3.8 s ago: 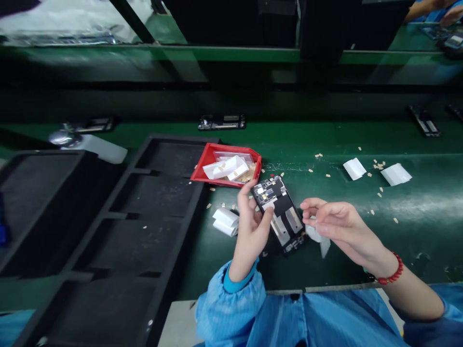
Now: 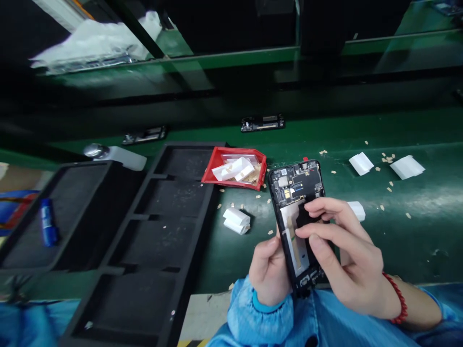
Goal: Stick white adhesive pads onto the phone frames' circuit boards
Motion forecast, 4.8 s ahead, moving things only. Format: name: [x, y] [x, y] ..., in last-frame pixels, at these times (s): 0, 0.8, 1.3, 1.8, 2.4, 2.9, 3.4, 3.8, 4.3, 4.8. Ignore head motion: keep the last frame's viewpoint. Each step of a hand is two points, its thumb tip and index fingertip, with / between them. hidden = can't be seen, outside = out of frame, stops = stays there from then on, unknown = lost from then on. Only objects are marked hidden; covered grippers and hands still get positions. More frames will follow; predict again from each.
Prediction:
black phone frame: [300, 227] [325, 111] [372, 102] stops
black phone frame: [263, 123] [263, 123] [263, 123] [263, 123] [271, 114] [269, 129] hidden hidden hidden hidden
white adhesive pad sheet: [355, 210] [355, 210] [342, 221] [333, 221] [314, 237] [309, 248] stops
left hand: [276, 228]/[297, 195] [281, 185]/[282, 175] [300, 195]/[303, 187] [318, 204]/[319, 189] [307, 214]/[309, 200] [278, 187]/[276, 176] [278, 201]/[262, 185] [268, 208]/[282, 206] [267, 217]/[279, 213] [258, 220]/[268, 214]
right hand: [313, 238]/[297, 238] [329, 116]/[331, 112] [329, 195]/[342, 188] [328, 199]/[320, 197] [282, 122]/[282, 113] [289, 150]/[293, 133] [284, 187]/[283, 179] [277, 203]/[260, 207] [270, 202]/[269, 209] [268, 209]/[272, 213]

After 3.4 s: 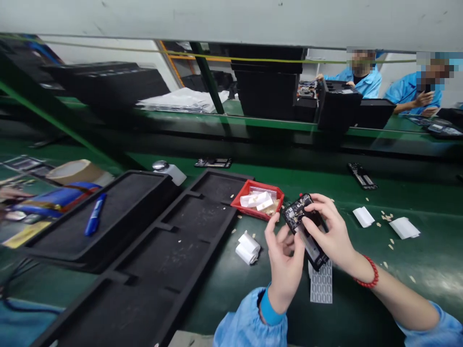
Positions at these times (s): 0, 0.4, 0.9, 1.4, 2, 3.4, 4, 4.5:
black phone frame: [307, 231] [305, 240] [299, 243] [274, 243] [260, 245] [268, 297] [238, 245] [281, 251]
left hand: [298, 231]/[285, 216] [292, 233]/[302, 235] [290, 240]/[301, 239] [285, 240]/[293, 237] [285, 250]/[294, 244] [272, 257]/[278, 266] [274, 246]/[271, 230] [287, 254]/[279, 237]
right hand: [305, 220]/[305, 213] [300, 229]/[290, 229] [296, 228]/[296, 232] [295, 232]/[300, 233] [300, 243]/[308, 263] [260, 190]/[266, 184] [301, 232]/[299, 235] [305, 258]/[304, 256]

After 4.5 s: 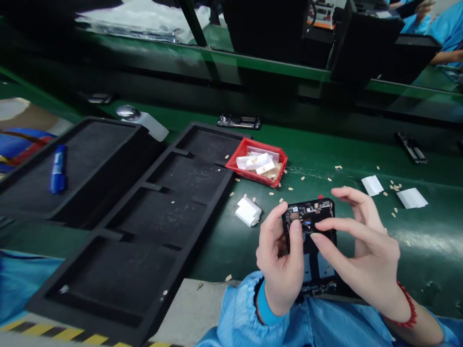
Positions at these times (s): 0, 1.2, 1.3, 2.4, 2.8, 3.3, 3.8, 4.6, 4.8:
black phone frame: [314, 249] [317, 239] [317, 239] [316, 241] [317, 241] [315, 246] [311, 241] [296, 211] [309, 217]
left hand: [295, 224]/[285, 206] [303, 228]/[283, 215] [302, 229]/[284, 216] [302, 227]/[287, 209] [301, 225]/[288, 207] [292, 220]/[288, 197] [300, 211]/[288, 194] [310, 225]/[309, 215] [319, 226]/[320, 222]
right hand: [316, 230]/[317, 230] [315, 229]/[318, 237] [314, 229]/[318, 237] [314, 226]/[315, 229] [321, 220]/[329, 212] [320, 211]/[328, 200] [312, 225]/[321, 196] [328, 223]/[327, 226] [330, 224]/[326, 226]

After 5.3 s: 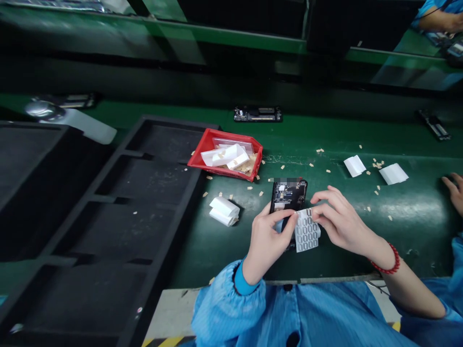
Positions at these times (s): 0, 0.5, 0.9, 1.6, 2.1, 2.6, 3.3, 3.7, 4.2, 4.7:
black phone frame: [287, 207] [282, 230] [284, 234] [296, 223] [297, 201] [297, 201] [297, 200] [296, 200] [288, 208] [280, 206]
white adhesive pad sheet: [307, 229] [304, 248] stops
left hand: [295, 213]/[299, 214] [278, 225]/[287, 203] [281, 232]/[284, 197] [273, 228]/[300, 196] [288, 230]/[292, 183] [283, 227]/[290, 184] [282, 227]/[289, 182] [282, 229]/[288, 183] [268, 223]/[276, 186] [261, 235]/[266, 194]
right hand: [319, 215]/[316, 222] [291, 203]/[286, 210] [281, 204]/[281, 210] [288, 226]/[296, 240] [287, 229]/[299, 247] [285, 232]/[297, 249] [286, 233]/[299, 250] [286, 233]/[299, 250] [291, 222]/[293, 229] [276, 240]/[269, 254]

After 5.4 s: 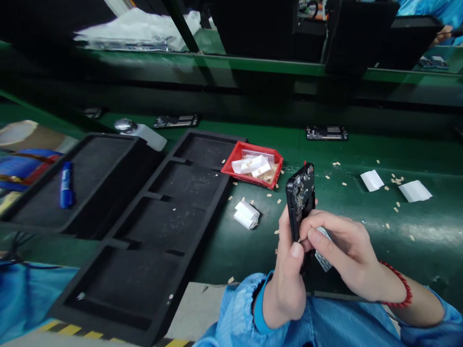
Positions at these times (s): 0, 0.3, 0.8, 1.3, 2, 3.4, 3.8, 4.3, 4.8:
black phone frame: [302, 212] [305, 218] [311, 215] [283, 208] [280, 115] stops
black phone frame: [326, 133] [326, 133] [326, 133] [326, 133] [337, 134] [269, 198] [268, 201] [268, 197] [281, 231]
left hand: [285, 239]/[295, 200] [260, 238]/[300, 200] [272, 255]/[298, 194] [268, 195]/[279, 190] [279, 191]/[279, 181] [268, 205]/[279, 204] [268, 207]/[281, 205] [271, 207]/[281, 208] [268, 198]/[266, 200]
right hand: [306, 233]/[301, 249] [311, 225]/[298, 236] [297, 235]/[307, 245] [297, 234]/[287, 211] [331, 129]/[332, 123] [274, 198]/[268, 199] [273, 200]/[270, 201] [279, 205]/[279, 210] [247, 154]/[252, 155]

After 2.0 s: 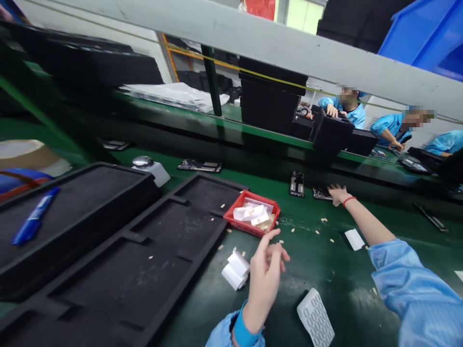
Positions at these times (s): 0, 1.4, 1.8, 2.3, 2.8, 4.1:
black phone frame: [325, 195] [286, 246] [285, 248] [286, 245] [290, 281] [285, 260]
left hand: [282, 243]/[279, 233] [274, 256]/[284, 256] [276, 258]/[287, 256] [278, 258]/[287, 260] [272, 249]/[269, 251] [281, 261]/[270, 242]
right hand: [320, 190]/[321, 186] [282, 249]/[277, 249] [281, 251]/[279, 252] [288, 255]/[288, 261] [255, 205]/[259, 206] [290, 255]/[288, 259]

